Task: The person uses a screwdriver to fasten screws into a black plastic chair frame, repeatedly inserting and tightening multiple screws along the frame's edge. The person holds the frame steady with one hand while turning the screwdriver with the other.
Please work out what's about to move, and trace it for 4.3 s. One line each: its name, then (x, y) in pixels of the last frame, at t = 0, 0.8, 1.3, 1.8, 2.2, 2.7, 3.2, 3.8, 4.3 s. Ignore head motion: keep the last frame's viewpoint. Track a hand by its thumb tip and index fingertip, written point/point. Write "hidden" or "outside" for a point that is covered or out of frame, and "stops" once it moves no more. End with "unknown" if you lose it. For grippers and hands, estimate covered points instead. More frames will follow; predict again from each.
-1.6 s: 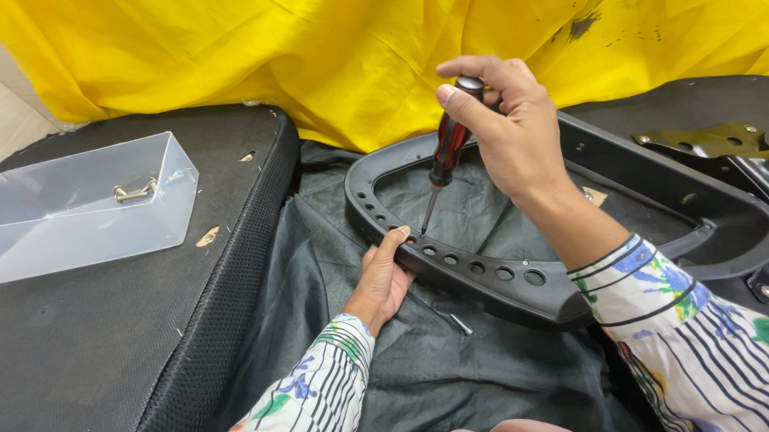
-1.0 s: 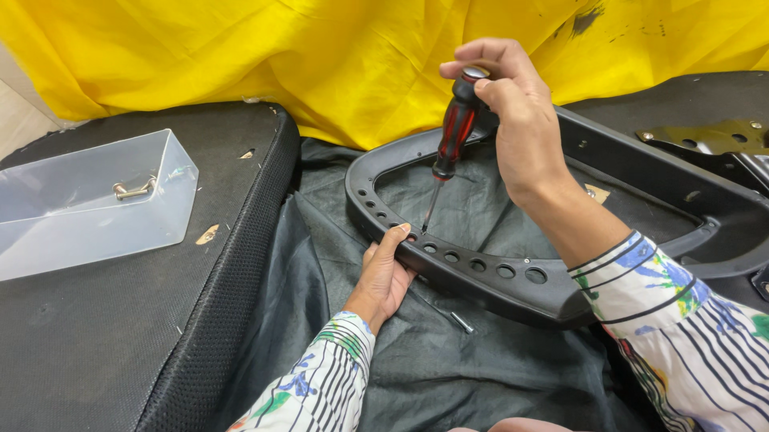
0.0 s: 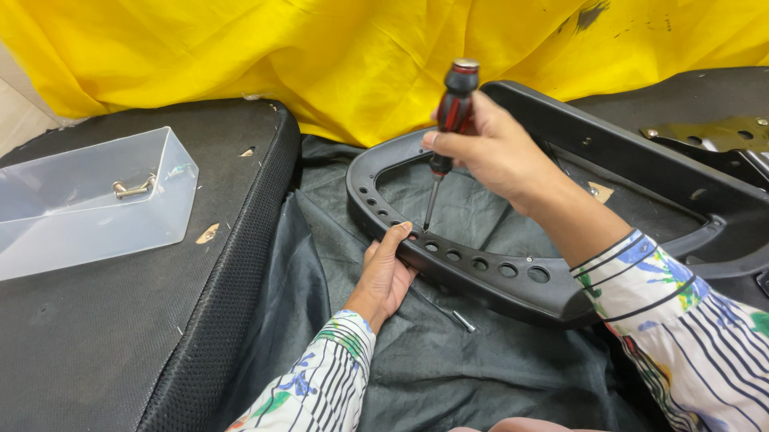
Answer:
red and black screwdriver: (449, 130) (429, 204) (428, 206) (436, 212) (459, 189) (514, 233) (465, 211) (509, 129) (490, 132)
black plastic chair armrest frame: (556, 282) (551, 290) (553, 289) (546, 288) (564, 278) (554, 280) (492, 261) (479, 263) (477, 263)
left hand: (404, 224)/(406, 227) (405, 225)/(407, 225) (407, 225)/(410, 223) (409, 227)/(411, 223) (409, 226)/(410, 227) (405, 219)/(411, 222) (391, 184)/(400, 189) (412, 237)/(411, 230) (410, 237)/(409, 229)
right hand: (427, 141)/(437, 118) (428, 233)/(436, 217) (429, 230)/(425, 211) (440, 231)/(442, 218) (460, 220)/(473, 210) (529, 276)/(525, 255) (459, 253)/(473, 236) (488, 129)/(493, 121) (464, 133)/(478, 106)

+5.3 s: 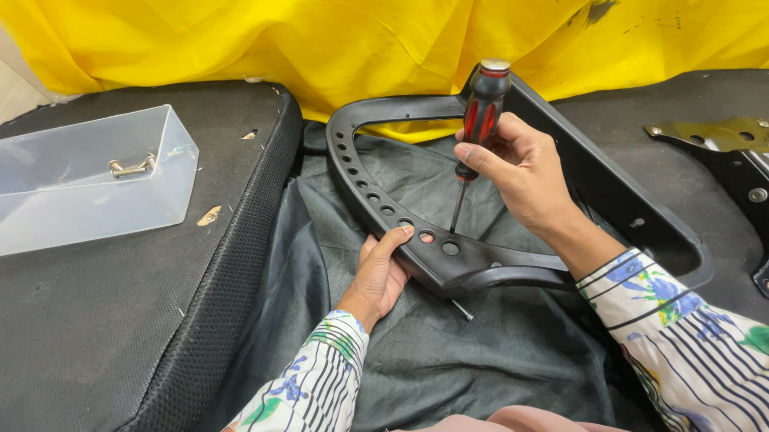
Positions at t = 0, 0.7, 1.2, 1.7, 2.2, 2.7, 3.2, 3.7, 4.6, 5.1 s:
red and black screwdriver: (478, 130) (503, 132) (492, 130) (497, 130) (496, 131) (496, 135) (483, 132) (486, 135) (495, 131) (493, 130)
right hand: (464, 153)/(465, 140) (491, 142)/(497, 113) (475, 144)/(482, 120) (469, 151)/(481, 121) (482, 141)/(492, 113) (499, 147)/(496, 108) (472, 151)/(475, 122) (465, 158)/(474, 136) (492, 146)/(482, 118) (496, 141)/(485, 112)

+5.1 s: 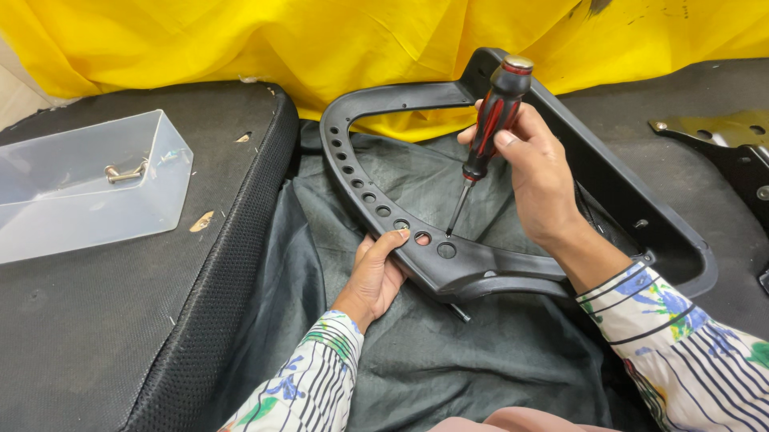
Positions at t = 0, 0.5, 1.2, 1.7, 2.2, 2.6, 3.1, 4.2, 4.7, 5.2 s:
red and black screwdriver: (490, 127) (502, 129) (496, 127) (491, 126) (495, 129) (557, 109) (468, 199) (471, 187) (464, 202) (460, 203)
right hand: (494, 138)/(483, 108) (504, 146)/(488, 108) (476, 143)/(480, 109) (476, 147)/(480, 113) (471, 155)/(479, 110) (547, 116)/(550, 87) (458, 231)/(460, 229) (455, 215)/(456, 209) (453, 239)/(451, 222) (456, 234)/(449, 221)

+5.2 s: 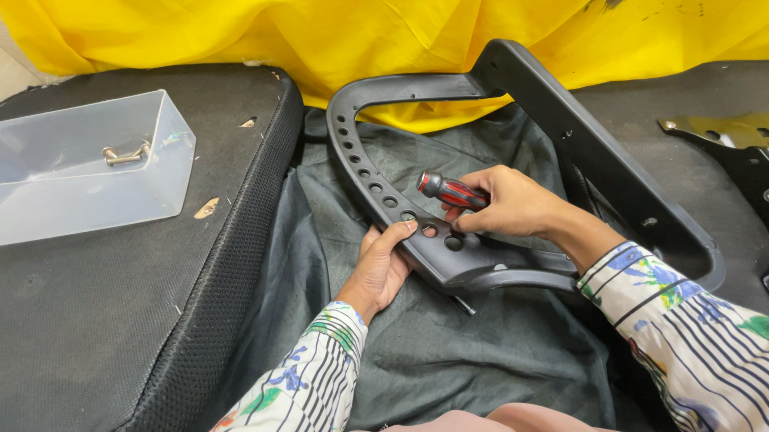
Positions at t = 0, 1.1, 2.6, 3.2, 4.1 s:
red and black screwdriver: (464, 197) (480, 195) (494, 214) (483, 183) (443, 181)
black plastic chair armrest frame: (476, 252) (475, 258) (474, 264) (456, 246) (416, 225)
left hand: (410, 224)/(411, 212) (408, 240)/(408, 208) (407, 241)/(408, 214) (372, 200)/(381, 188) (366, 206)/(394, 202)
right hand: (458, 228)/(451, 214) (464, 216)/(470, 219) (486, 267)/(489, 237) (466, 244)/(484, 206) (413, 213)/(433, 203)

